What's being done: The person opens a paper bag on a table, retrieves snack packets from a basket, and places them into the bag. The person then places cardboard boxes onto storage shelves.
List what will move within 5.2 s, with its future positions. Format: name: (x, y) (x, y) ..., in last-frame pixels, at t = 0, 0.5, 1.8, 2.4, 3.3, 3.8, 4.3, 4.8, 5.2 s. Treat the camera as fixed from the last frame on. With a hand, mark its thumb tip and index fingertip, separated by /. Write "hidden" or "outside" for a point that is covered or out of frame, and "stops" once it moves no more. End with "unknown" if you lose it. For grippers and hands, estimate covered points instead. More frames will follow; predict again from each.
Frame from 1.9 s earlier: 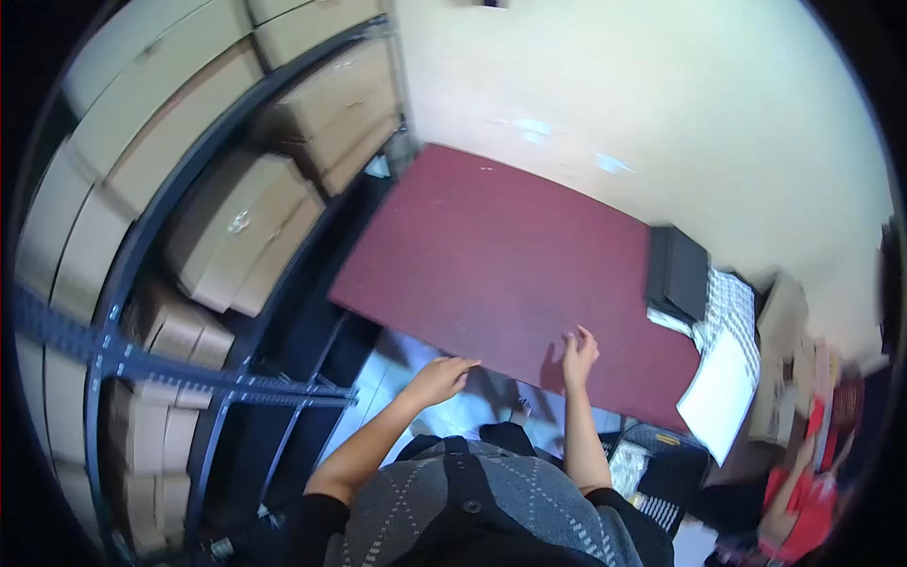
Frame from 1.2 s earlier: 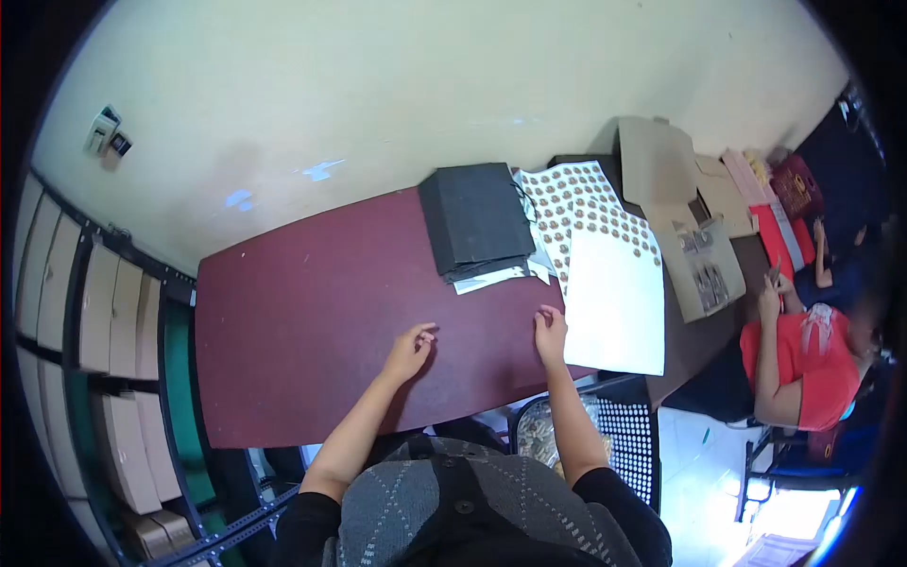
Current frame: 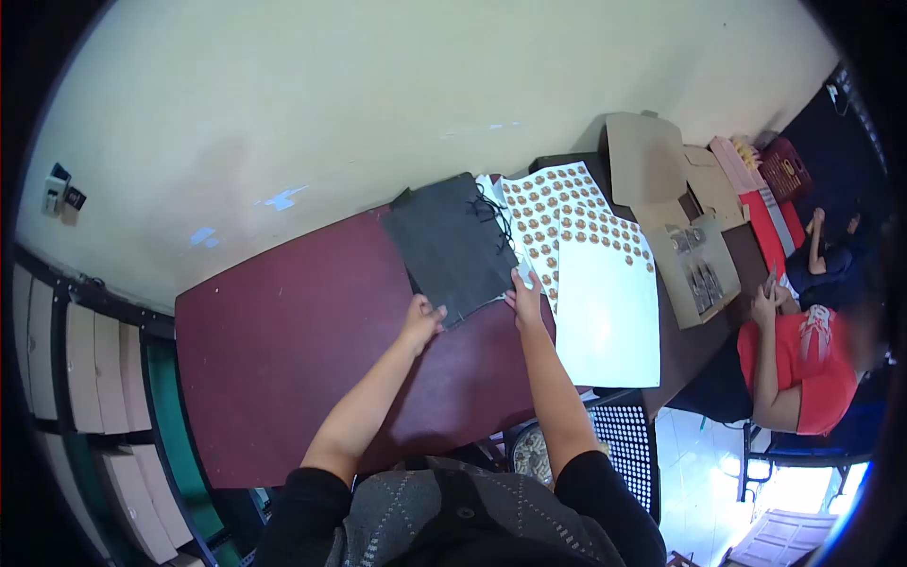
black paper bag: (451, 249) (360, 363) (287, 414) (291, 414) (316, 433) (330, 426) (339, 425) (288, 418) (291, 418)
left hand: (445, 310)/(431, 300) (372, 421)/(361, 401) (259, 440)/(249, 437) (229, 403)/(228, 381) (270, 434)/(271, 415) (255, 420)/(261, 400) (293, 446)/(294, 425) (228, 401)/(252, 420) (232, 413)/(214, 384)
right hand: (515, 269)/(523, 274) (416, 377)/(413, 360) (320, 415)/(321, 411) (325, 447)/(314, 438) (277, 441)/(276, 422) (341, 407)/(353, 394) (298, 422)/(296, 408) (307, 413)/(305, 393) (326, 396)/(327, 364)

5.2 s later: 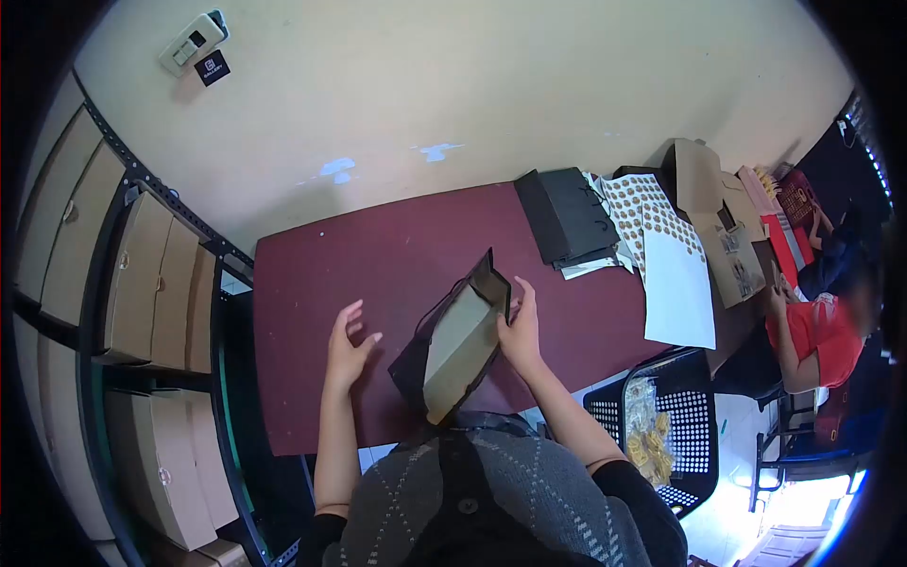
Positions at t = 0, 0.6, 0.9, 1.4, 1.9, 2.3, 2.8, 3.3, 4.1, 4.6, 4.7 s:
black paper bag: (451, 344) (458, 310) (456, 291) (455, 342) (421, 323) (393, 333) (376, 306) (400, 338) (414, 349) (423, 346) (423, 346)
left hand: (380, 337)/(358, 304) (401, 354)/(388, 319) (417, 363)/(400, 318) (397, 380)/(392, 344) (415, 392)/(385, 360) (397, 395)/(388, 377) (380, 375)/(379, 366) (380, 373)/(371, 361) (389, 295)/(377, 259) (393, 269)/(395, 267) (391, 272)/(392, 270)
right hand: (503, 315)/(522, 277) (523, 277)/(526, 258) (484, 339)/(480, 327) (396, 368)/(399, 364) (418, 389)/(419, 384) (372, 386)/(375, 382) (443, 364)/(457, 348) (436, 340)/(429, 306) (441, 350)/(437, 311) (467, 344)/(458, 317) (467, 343)/(459, 318)

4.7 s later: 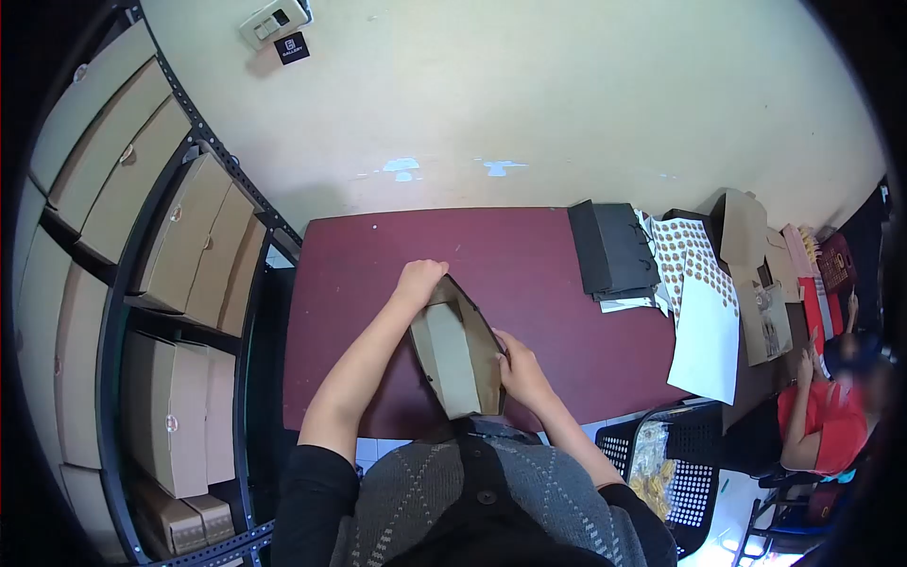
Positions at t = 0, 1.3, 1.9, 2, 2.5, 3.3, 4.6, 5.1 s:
black paper bag: (456, 352) (540, 356) (525, 333) (524, 344) (512, 360) (511, 371) (465, 339) (477, 348)
left hand: (439, 276)/(440, 274) (474, 400)/(471, 358) (456, 389)/(456, 362) (434, 376)/(442, 372) (425, 363)/(445, 369) (433, 354)/(462, 360) (407, 346)/(405, 337) (416, 360)/(414, 329)
right hand: (500, 357)/(497, 331) (484, 387)/(481, 386) (459, 383)/(462, 390) (455, 387)/(459, 391) (451, 375)/(450, 379) (446, 376)/(441, 374) (549, 338)/(560, 323) (575, 358)/(579, 349)

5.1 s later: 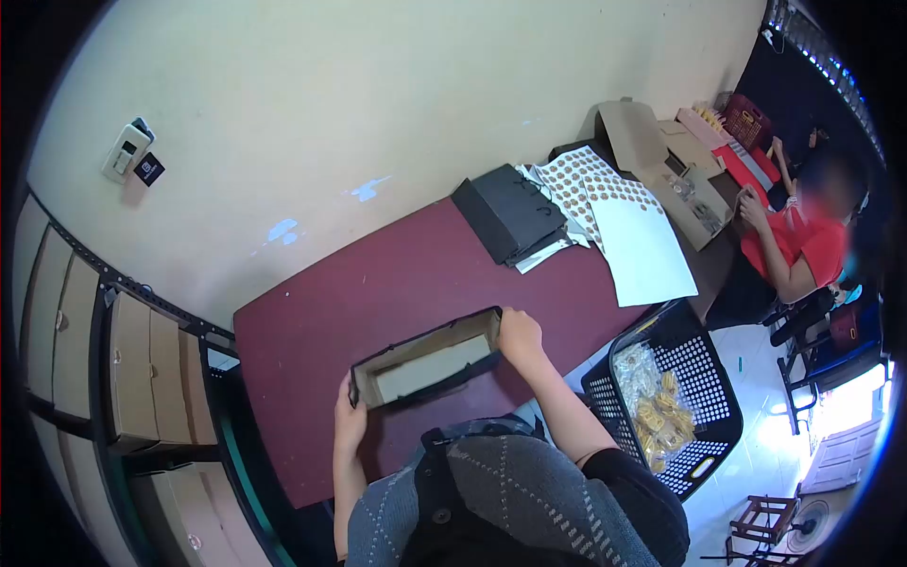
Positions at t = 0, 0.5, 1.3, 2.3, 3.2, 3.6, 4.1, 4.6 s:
black paper bag: (427, 360) (445, 377) (438, 369) (413, 368) stops
clear packet of white snacks: hidden hidden hidden hidden hidden (610, 407) (656, 396) (703, 408)
left hand: (361, 396)/(347, 370) (380, 418)/(371, 392) (383, 412)/(351, 382) (659, 406)/(676, 375) (626, 411)/(625, 416) (615, 400)/(609, 408) (659, 399)/(651, 397) (702, 421)/(697, 405)
right hand: (504, 329)/(505, 319) (520, 359)/(522, 356) (517, 373)/(531, 336) (690, 439)/(708, 420) (633, 407)/(624, 411) (614, 415)/(631, 415) (654, 412)/(664, 406) (709, 416)/(705, 409)

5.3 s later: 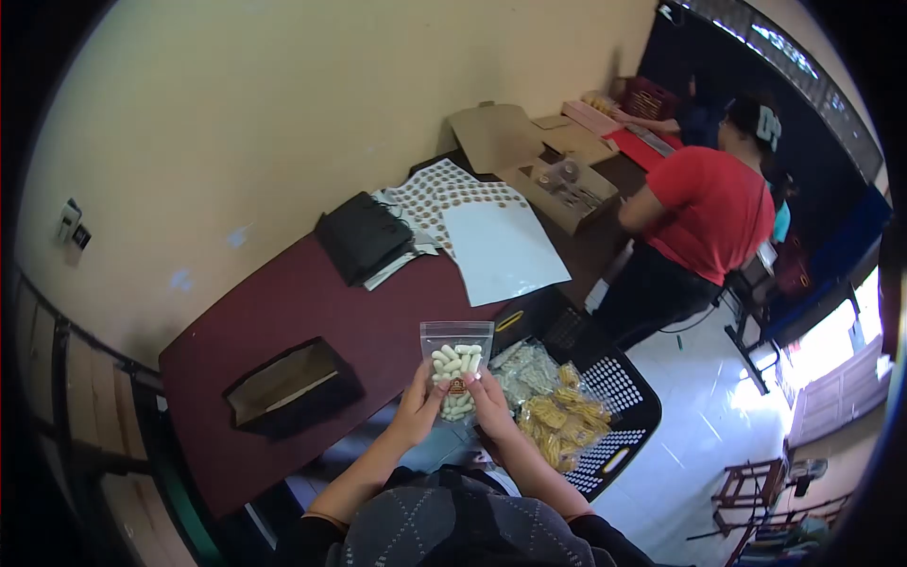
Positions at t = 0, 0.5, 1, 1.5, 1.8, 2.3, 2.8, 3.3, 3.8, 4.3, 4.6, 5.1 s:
clear packet of white snacks: (456, 369) (207, 395) (175, 419) (179, 382) (183, 361) (192, 350) (203, 348) (207, 351) (209, 352) (202, 364) (196, 366) (194, 320)
left hand: (445, 381)/(438, 354) (236, 408)/(226, 382) (190, 433)/(187, 411) (194, 389)/(188, 380) (197, 372)/(196, 361) (197, 362)/(205, 350) (210, 357)/(216, 343) (235, 371)/(223, 340) (240, 381)/(226, 344) (223, 356)/(222, 341) (213, 353)/(202, 321) (227, 354)/(217, 324)
right hand: (465, 376)/(456, 363) (236, 403)/(236, 385) (197, 417)/(196, 414) (198, 387)/(199, 384) (200, 372)/(201, 364) (215, 349)/(212, 348) (230, 346)/(230, 349) (227, 360)/(229, 345) (230, 345)/(232, 343) (230, 342)/(234, 344) (230, 344)/(233, 343) (229, 327)/(230, 317)

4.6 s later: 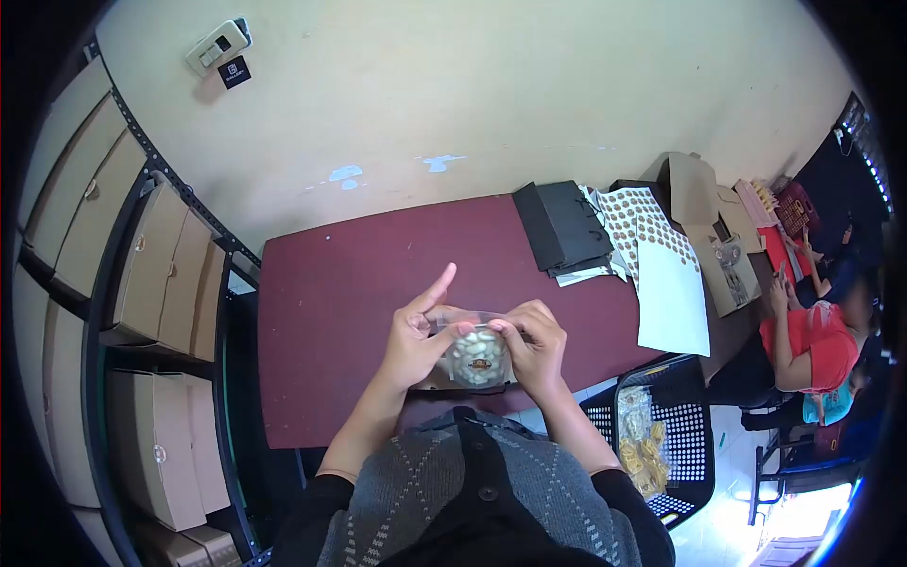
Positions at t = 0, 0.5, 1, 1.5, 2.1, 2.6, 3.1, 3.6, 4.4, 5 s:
black paper bag: (442, 380) (442, 380) (442, 380) (442, 380) (462, 375) (463, 363) (468, 362) (476, 350) stops
clear packet of white snacks: (475, 350) (518, 298) (519, 332) (548, 322) (438, 364) (404, 376) (408, 380) (429, 375) (517, 395) hidden
left hand: (468, 325)/(454, 273) (504, 340)/(498, 295) (503, 333)/(512, 321) (449, 322)/(468, 311) (428, 410)/(391, 352) (426, 400)/(386, 347) (427, 403)/(390, 346) (447, 383)/(424, 327) (609, 418)/(625, 394) (629, 429)/(631, 424)
right hand: (498, 323)/(500, 322) (530, 313)/(525, 296) (528, 318)/(533, 310) (582, 303)/(570, 305) (453, 371)/(458, 366) (408, 381)/(412, 374) (405, 385)/(402, 362) (435, 366)/(432, 350) (649, 430)/(643, 424) (643, 440)/(643, 436)

